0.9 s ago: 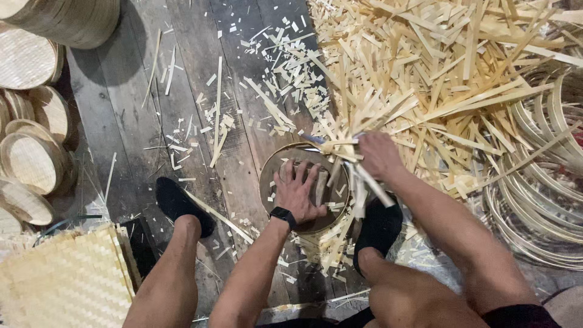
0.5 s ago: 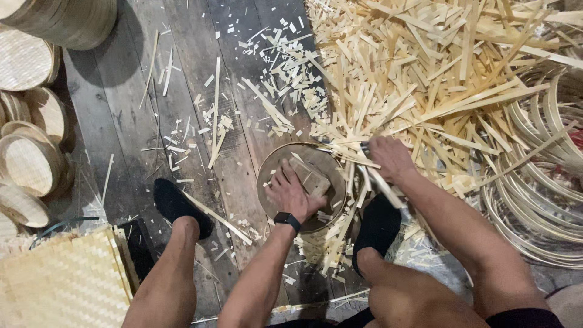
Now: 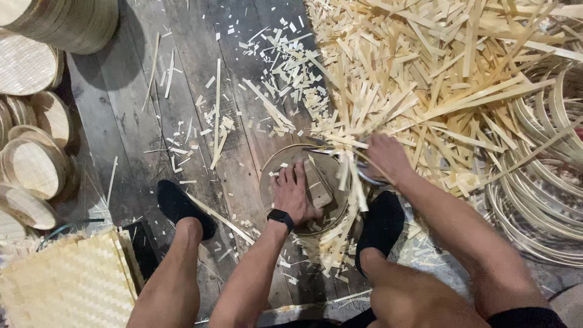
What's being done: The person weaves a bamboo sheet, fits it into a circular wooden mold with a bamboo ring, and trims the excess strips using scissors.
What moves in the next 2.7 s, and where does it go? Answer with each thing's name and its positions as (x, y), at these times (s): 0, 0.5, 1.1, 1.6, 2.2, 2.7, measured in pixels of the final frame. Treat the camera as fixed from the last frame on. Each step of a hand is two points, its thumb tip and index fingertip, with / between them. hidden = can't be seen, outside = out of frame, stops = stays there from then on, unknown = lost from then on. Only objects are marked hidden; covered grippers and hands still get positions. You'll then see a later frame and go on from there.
metal scissors: (353, 158) (367, 145) (420, 129) (420, 134) stops
left hand: (321, 213)/(299, 160) (314, 217)/(306, 159) (305, 151)/(288, 136) (332, 144)/(320, 137) (269, 171)/(264, 170) (270, 201)/(268, 205)
right hand: (357, 162)/(373, 147) (372, 155)/(373, 151) (403, 158)/(425, 144) (353, 177)/(359, 178) (349, 187)/(354, 183) (351, 190)/(358, 188)

